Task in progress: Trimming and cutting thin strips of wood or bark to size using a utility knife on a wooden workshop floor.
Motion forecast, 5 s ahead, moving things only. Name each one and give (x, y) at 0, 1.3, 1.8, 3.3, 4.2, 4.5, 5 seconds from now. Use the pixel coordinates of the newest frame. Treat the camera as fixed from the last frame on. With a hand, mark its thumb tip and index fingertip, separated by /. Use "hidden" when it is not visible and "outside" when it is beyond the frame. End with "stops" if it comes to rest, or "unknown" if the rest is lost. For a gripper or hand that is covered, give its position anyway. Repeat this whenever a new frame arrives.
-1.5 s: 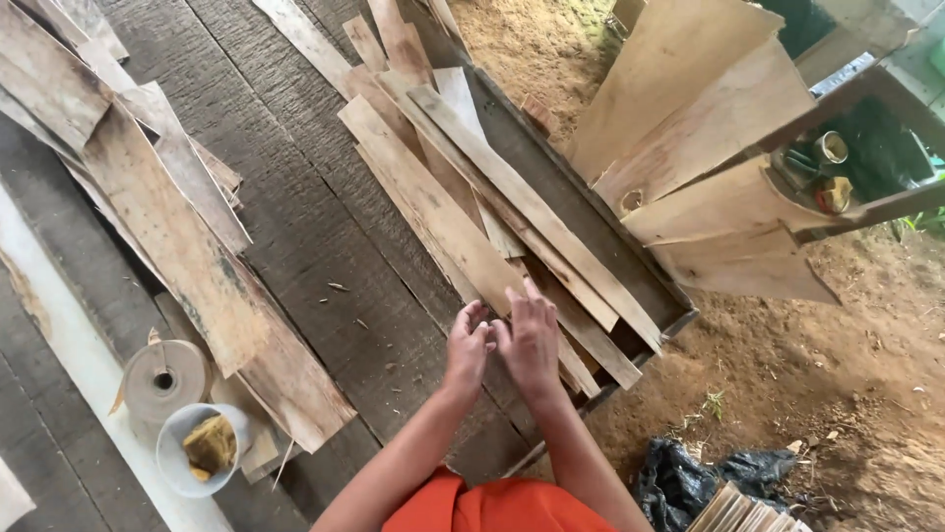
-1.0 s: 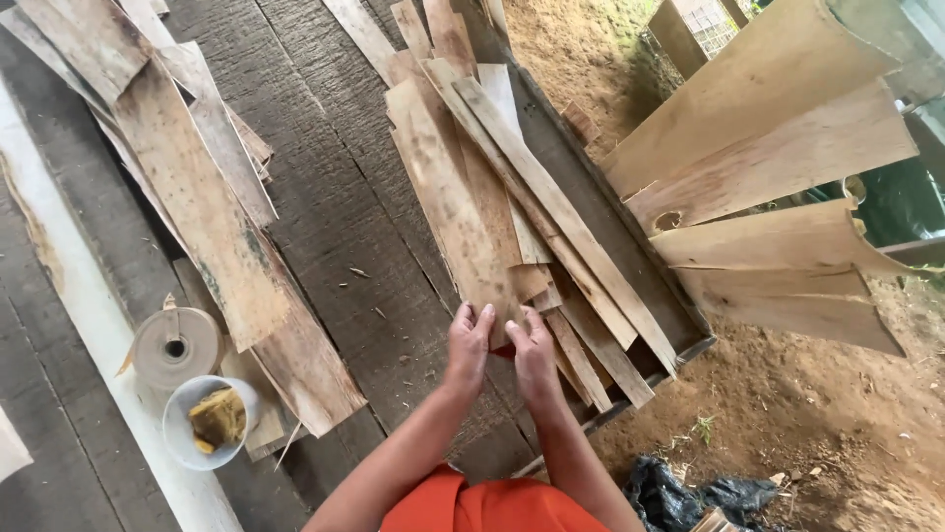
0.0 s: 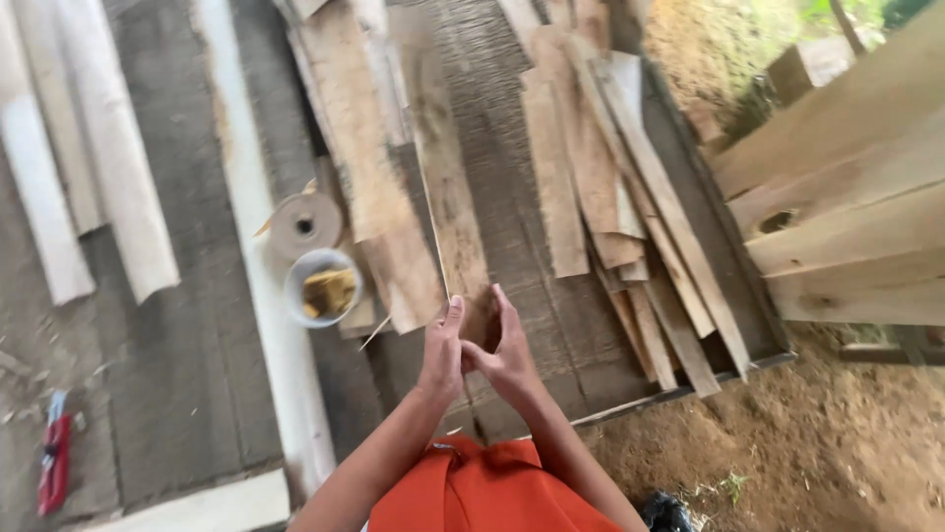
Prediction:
narrow speckled veneer strip: (447, 185) (52, 437) outside (41, 348) (77, 326) (33, 324) outside
red utility knife: (55, 455) (55, 455) (55, 455) (55, 455) (80, 415) outside outside
left hand: (465, 291)/(472, 287) outside/(65, 504) outside (20, 428)/(52, 416) (33, 378)/(64, 373) (7, 376)/(39, 369) (4, 158)/(27, 142)
right hand: (461, 344)/(497, 283) outside/(135, 512) (14, 511)/(38, 467) (50, 413)/(63, 404) (92, 428)/(102, 429) (32, 350)/(47, 355) outside/(24, 183)

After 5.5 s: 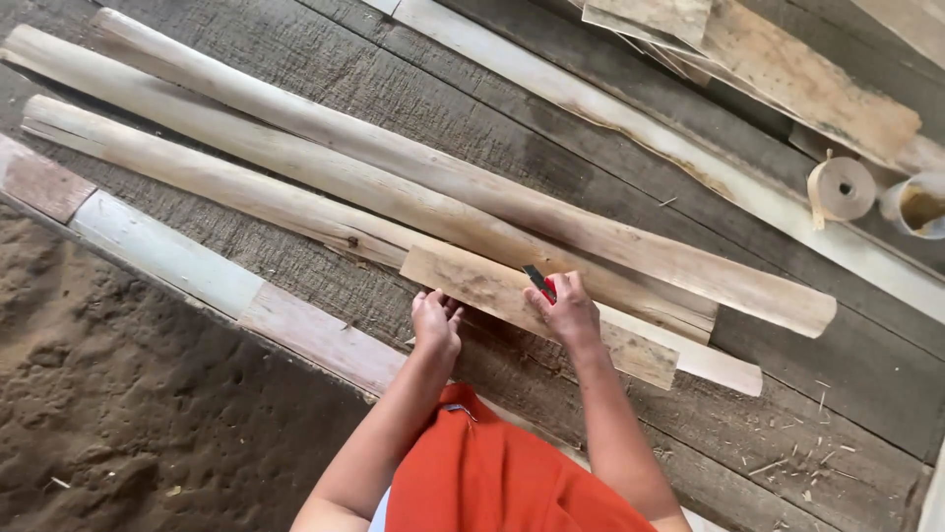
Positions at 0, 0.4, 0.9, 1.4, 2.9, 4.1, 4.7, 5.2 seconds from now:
narrow speckled veneer strip: (534, 310) (523, 307) (529, 245) (528, 208) (485, 237) (453, 302) hidden hidden
red utility knife: (546, 288) (535, 280) (545, 215) (546, 187) (504, 203) hidden hidden hidden
bunch of long pale veneer strips: (391, 199) (387, 202) (380, 176) (375, 177) (362, 180) (343, 106) (406, 11) (448, 4)
left hand: (439, 289)/(425, 290) (438, 287)/(432, 287) (444, 230)/(430, 236) (437, 218)/(428, 230) (436, 206)/(422, 216) (370, 117)/(367, 118) (435, 31)/(427, 34) (472, 12)/(462, 27)
right hand: (524, 291)/(548, 284) (514, 287)/(541, 291) (524, 226)/(552, 227) (524, 198)/(552, 209) (489, 220)/(511, 227) (502, 194)/(491, 181) (552, 81)/(542, 79) (569, 42)/(561, 47)

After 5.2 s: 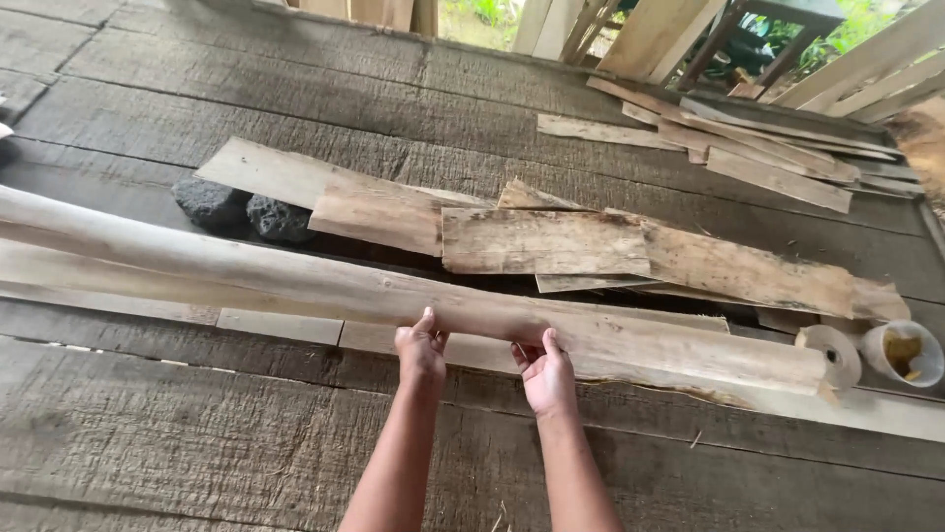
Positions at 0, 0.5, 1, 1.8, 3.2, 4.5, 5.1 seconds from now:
bunch of long pale veneer strips: (399, 300) (397, 289) (375, 271) (517, 316) stops
stack of wide stained veneer sheets: (561, 244) (561, 244) (561, 244) (561, 244) (538, 236) (501, 511) (497, 512)
short wide veneer piece: (543, 242) (543, 242) (543, 242) (543, 242) (532, 236) (478, 524) outside
left hand: (429, 308)/(419, 315) (396, 296)/(376, 305) (401, 287)/(379, 293) (447, 300)/(450, 303) (521, 242)/(514, 258) outside/(470, 528) outside
right hand: (549, 326)/(539, 325) (539, 318)/(534, 325) (538, 310)/(534, 322) (547, 314)/(544, 330) (564, 287)/(564, 265) outside outside

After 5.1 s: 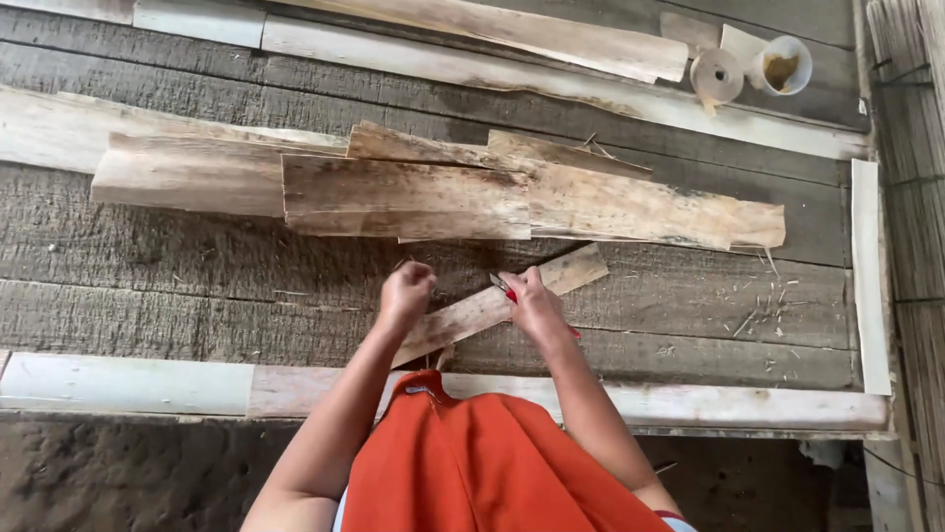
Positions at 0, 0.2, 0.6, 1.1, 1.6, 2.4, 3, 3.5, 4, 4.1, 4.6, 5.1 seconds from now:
narrow speckled veneer strip: (495, 306) (487, 317) (507, 308) (507, 308) (507, 308) (507, 308) (508, 308) (723, 274) (760, 288) (756, 287) (786, 271) (743, 318)
red utility knife: (512, 294) (516, 295) (547, 267) (557, 260) (541, 247) (572, 281) (568, 304) (777, 307) (782, 337) (773, 338) (781, 326) (769, 377)
stack of wide stained veneer sheets: (413, 185) (413, 185) (413, 185) (416, 201) (421, 205) (409, 179) stops
short wide veneer piece: (406, 198) (406, 198) (406, 198) (404, 205) (365, 212) (439, 283) (468, 273) (557, 317) (593, 296) (592, 297) (596, 300) (618, 301)
left hand: (436, 279)/(431, 273) (458, 320)/(451, 295) (460, 290)/(461, 280) (432, 186)/(439, 150) (434, 181)/(442, 165) (491, 263)/(469, 224) (496, 250)/(499, 233) (611, 301)/(604, 299) (668, 324)/(664, 278) (666, 320)/(665, 281) (667, 315)/(685, 298) (693, 304)/(701, 297)
right hand: (513, 311)/(498, 282) (518, 315)/(511, 297) (534, 276)/(535, 270) (568, 221)/(584, 235) (542, 205)/(552, 214) (557, 250)/(558, 246) (556, 315)/(561, 295) (776, 309)/(768, 297) (769, 332)/(775, 326) (758, 329)/(764, 326) (751, 315)/(784, 305) (750, 375)/(763, 351)

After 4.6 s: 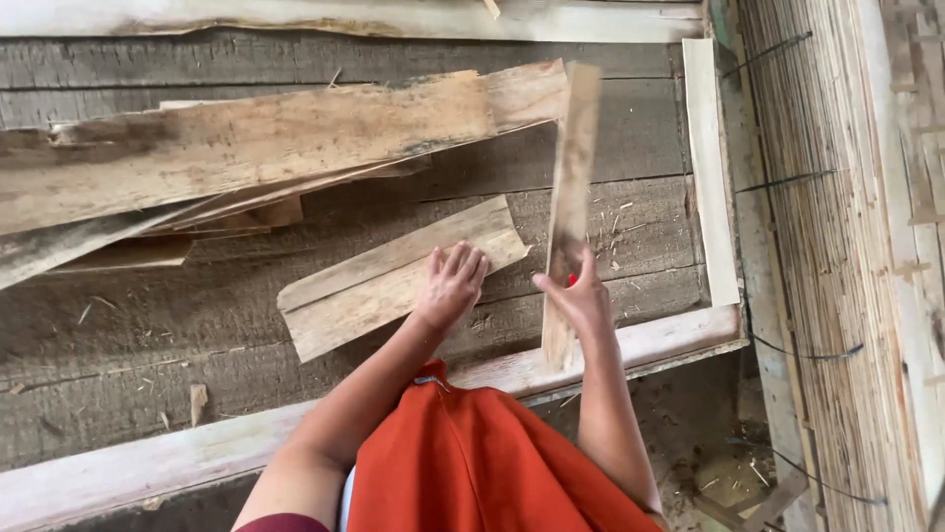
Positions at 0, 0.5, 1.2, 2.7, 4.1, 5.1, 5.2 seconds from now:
narrow speckled veneer strip: (570, 214) (551, 271) (537, 263) (541, 262) (538, 254) stops
red utility knife: (573, 281) (582, 333) (575, 328) (579, 302) (555, 216) (545, 231) (547, 236)
short wide veneer piece: (402, 278) (423, 275) (433, 270) (427, 274) (431, 282) stops
left hand: (476, 280)/(489, 259) (500, 263)/(508, 254) (533, 243)/(514, 204) (537, 250)/(517, 206) stops
right hand: (532, 278)/(582, 251) (556, 338)/(578, 302) (545, 335)/(577, 309) (562, 307)/(570, 277) (554, 228)/(557, 219) (546, 247)/(550, 239) (548, 251)/(553, 245)

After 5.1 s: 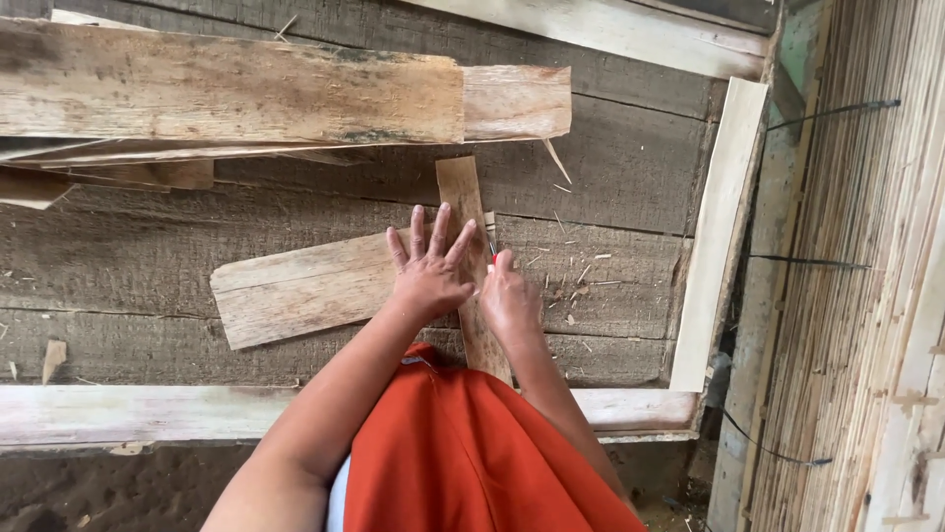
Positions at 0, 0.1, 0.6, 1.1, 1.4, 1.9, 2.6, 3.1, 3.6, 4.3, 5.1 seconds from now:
red utility knife: (493, 260) (495, 267) (499, 302) (500, 317) (496, 259) (492, 252) (497, 279) (502, 314) (496, 260) (495, 277) (503, 315)
right hand: (489, 280)/(497, 271) (490, 284)/(499, 278) (493, 315)/(505, 306) (494, 328)/(505, 322) (489, 273)/(501, 271) (485, 271)/(496, 260) (493, 297)/(499, 290) (496, 330)/(505, 325) (489, 278)/(499, 271) (488, 292)/(497, 287) (497, 329)/(505, 326)

